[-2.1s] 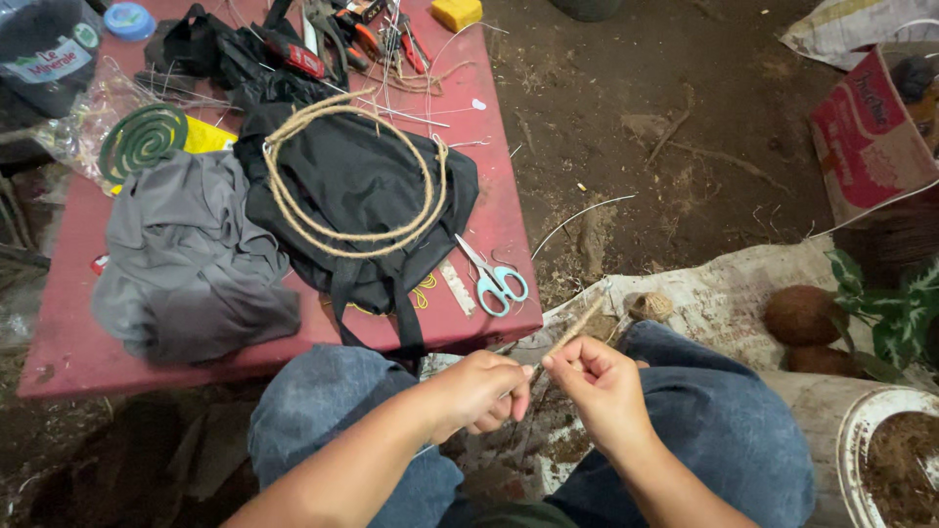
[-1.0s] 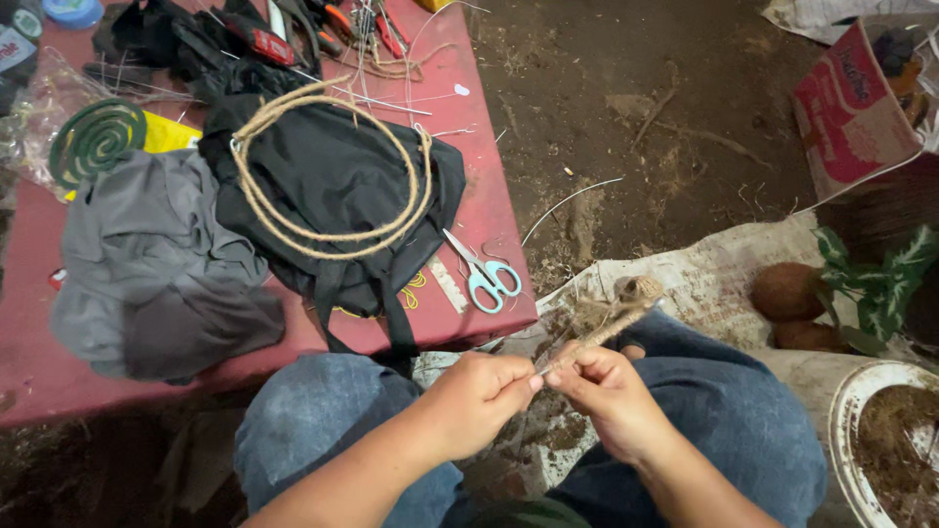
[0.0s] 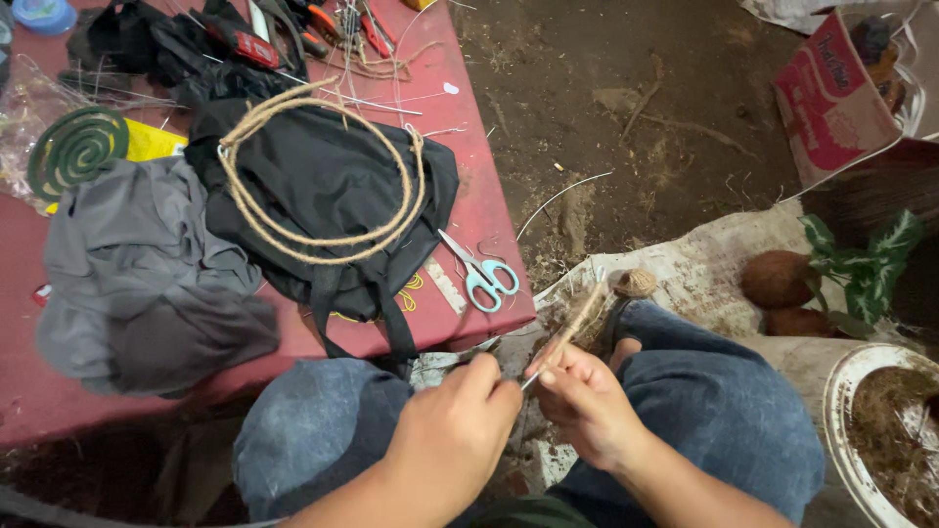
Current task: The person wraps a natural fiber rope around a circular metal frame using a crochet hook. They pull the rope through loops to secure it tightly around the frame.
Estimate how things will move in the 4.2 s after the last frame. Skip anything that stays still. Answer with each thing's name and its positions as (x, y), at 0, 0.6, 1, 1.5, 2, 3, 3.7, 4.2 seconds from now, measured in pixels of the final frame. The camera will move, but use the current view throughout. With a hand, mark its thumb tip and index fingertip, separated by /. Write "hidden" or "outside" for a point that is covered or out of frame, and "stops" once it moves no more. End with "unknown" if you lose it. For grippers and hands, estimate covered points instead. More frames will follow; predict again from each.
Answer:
metal wire wrapped with jute twine: (552, 356) (563, 403) (555, 409) (526, 361) (546, 381) (558, 389) (546, 354) (554, 381)
left hand: (508, 412)/(504, 403) (499, 442)/(488, 438) (496, 425)/(491, 457) (490, 415)/(486, 416) (494, 419)/(482, 422) (519, 409)/(495, 440) (517, 401)/(505, 397) (520, 425)/(500, 440)
right hand: (549, 373)/(538, 375) (542, 419)/(548, 410) (532, 420)/(526, 415) (516, 382)/(516, 383) (550, 393)/(537, 390) (544, 398)/(528, 383) (546, 367)/(536, 365) (556, 398)/(536, 391)

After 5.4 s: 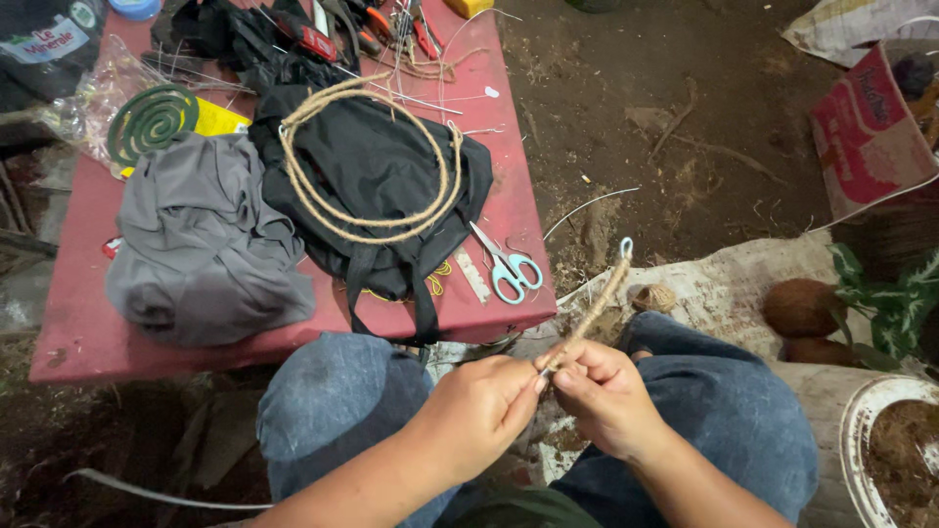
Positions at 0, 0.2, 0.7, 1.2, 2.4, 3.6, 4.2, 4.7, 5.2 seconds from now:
metal wire wrapped with jute twine: (566, 348) (569, 356) (575, 372) (579, 364) (573, 379) (590, 355) (584, 369) (584, 386) (586, 380)
left hand: (536, 389)/(526, 392) (546, 392)/(528, 410) (537, 395)/(521, 413) (521, 380)/(522, 382) (537, 423)/(519, 427) (550, 394)/(538, 386) (553, 410)/(530, 417) (548, 424)/(522, 452) (538, 423)/(530, 420)
right hand: (562, 371)/(547, 363) (567, 374)/(547, 370) (560, 382)/(555, 380) (555, 380)/(545, 366) (564, 389)/(566, 389) (589, 363)/(577, 357) (583, 377)/(572, 375) (574, 402)/(563, 403) (567, 399)/(563, 398)

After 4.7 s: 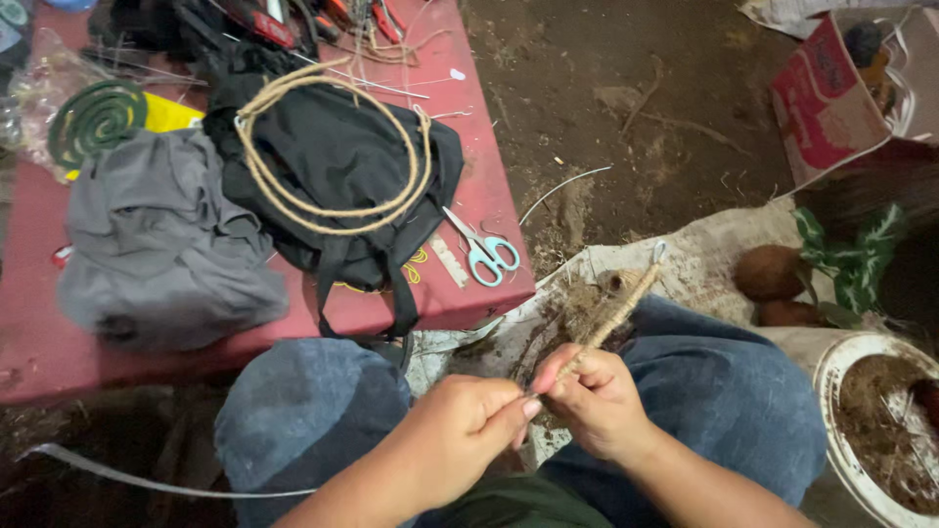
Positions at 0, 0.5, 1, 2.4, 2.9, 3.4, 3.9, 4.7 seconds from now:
metal wire wrapped with jute twine: (568, 368) (569, 362) (569, 358) (576, 321) (593, 327) (587, 319) (586, 308) (599, 337)
left hand: (534, 410)/(510, 439) (524, 410)/(516, 407) (526, 382)/(507, 393) (539, 335)/(522, 354) (548, 342)/(520, 354) (554, 333)/(551, 324) (548, 330)/(555, 315) (556, 352)/(567, 349)
right hand: (559, 385)/(548, 386) (552, 382)/(548, 381) (556, 377)/(557, 381) (554, 340)/(548, 333) (579, 343)/(576, 334) (571, 335)/(567, 329) (580, 336)/(582, 334) (567, 355)/(573, 349)

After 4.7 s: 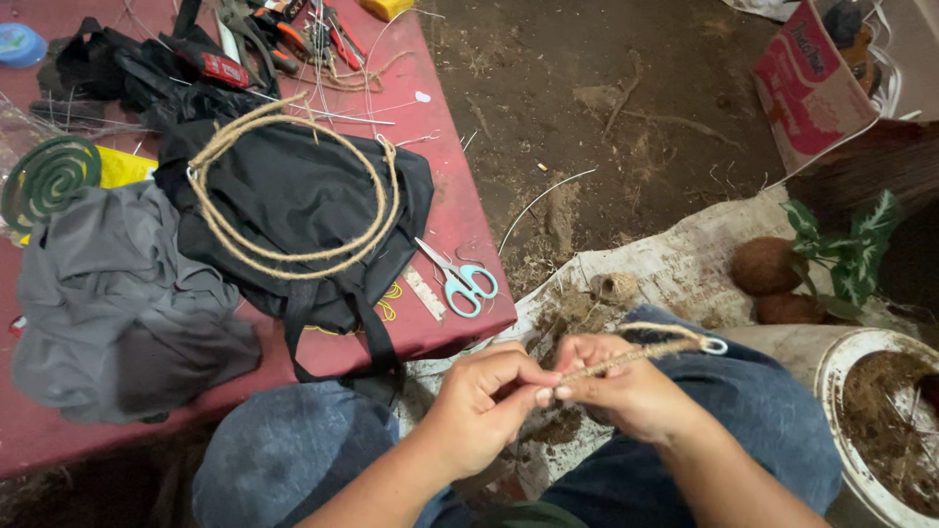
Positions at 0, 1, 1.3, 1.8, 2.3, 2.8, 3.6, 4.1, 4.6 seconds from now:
metal wire wrapped with jute twine: (590, 370) (568, 380) (534, 362) (546, 378) (576, 419) (582, 418) (569, 394) (577, 404) (560, 370)
left hand: (544, 392)/(555, 389) (535, 406)/(528, 404) (528, 418)/(509, 393) (477, 457)/(485, 416) (517, 440)/(506, 435) (534, 456)/(500, 465) (507, 464)/(509, 449) (525, 434)/(506, 435) (518, 412)/(511, 409)
right hand: (558, 389)/(565, 381) (557, 406)/(552, 403) (540, 378)/(540, 385) (540, 396)/(541, 395) (552, 427)/(560, 414) (549, 436)/(551, 425) (567, 407)/(548, 396) (559, 414)/(547, 400) (541, 387)/(539, 384)

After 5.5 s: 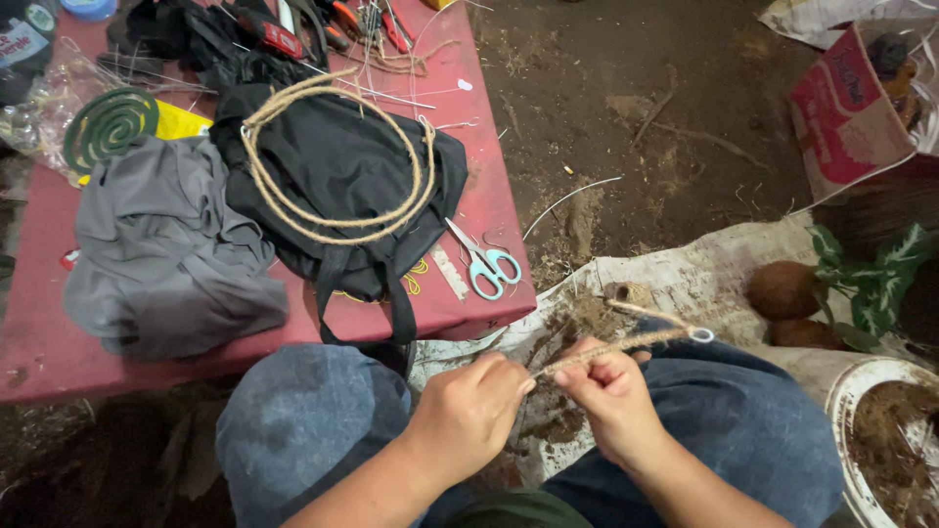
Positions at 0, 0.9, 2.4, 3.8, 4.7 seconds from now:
metal wire wrapped with jute twine: (574, 361) (572, 373) (549, 361) (577, 401) (577, 386)
left hand: (527, 388)/(518, 386) (528, 395)/(521, 419) (541, 401)/(529, 408) (525, 416)/(517, 418) (526, 400)/(510, 412)
right hand: (562, 377)/(566, 375) (552, 385)/(541, 387) (550, 381)/(543, 382) (547, 419)/(564, 411) (552, 402)/(558, 395)

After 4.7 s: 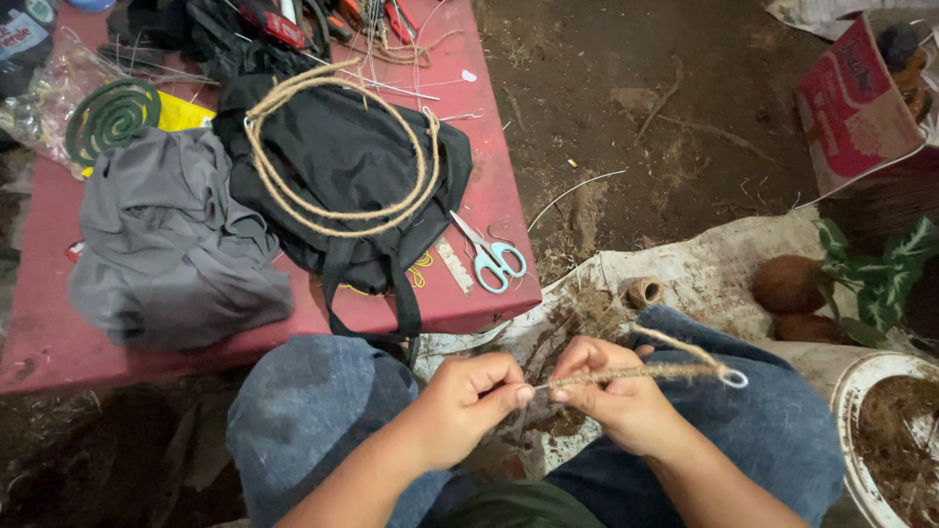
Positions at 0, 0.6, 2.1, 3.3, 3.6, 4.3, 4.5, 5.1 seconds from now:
metal wire wrapped with jute twine: (582, 378) (562, 360) (563, 376) (570, 359) (578, 374) (558, 368) (558, 366) (554, 353)
left hand: (531, 391)/(516, 404) (528, 399)/(515, 434) (522, 422)/(513, 412) (529, 372)/(503, 374) (536, 391)/(510, 390) (531, 407)/(521, 399) (518, 412)/(514, 403) (516, 370)/(499, 367)
right hand: (557, 394)/(563, 387) (547, 382)/(544, 378) (551, 389)/(547, 435) (554, 368)/(559, 398) (561, 383)/(564, 407) (567, 383)/(568, 415) (559, 380)/(567, 416) (550, 378)/(548, 410)

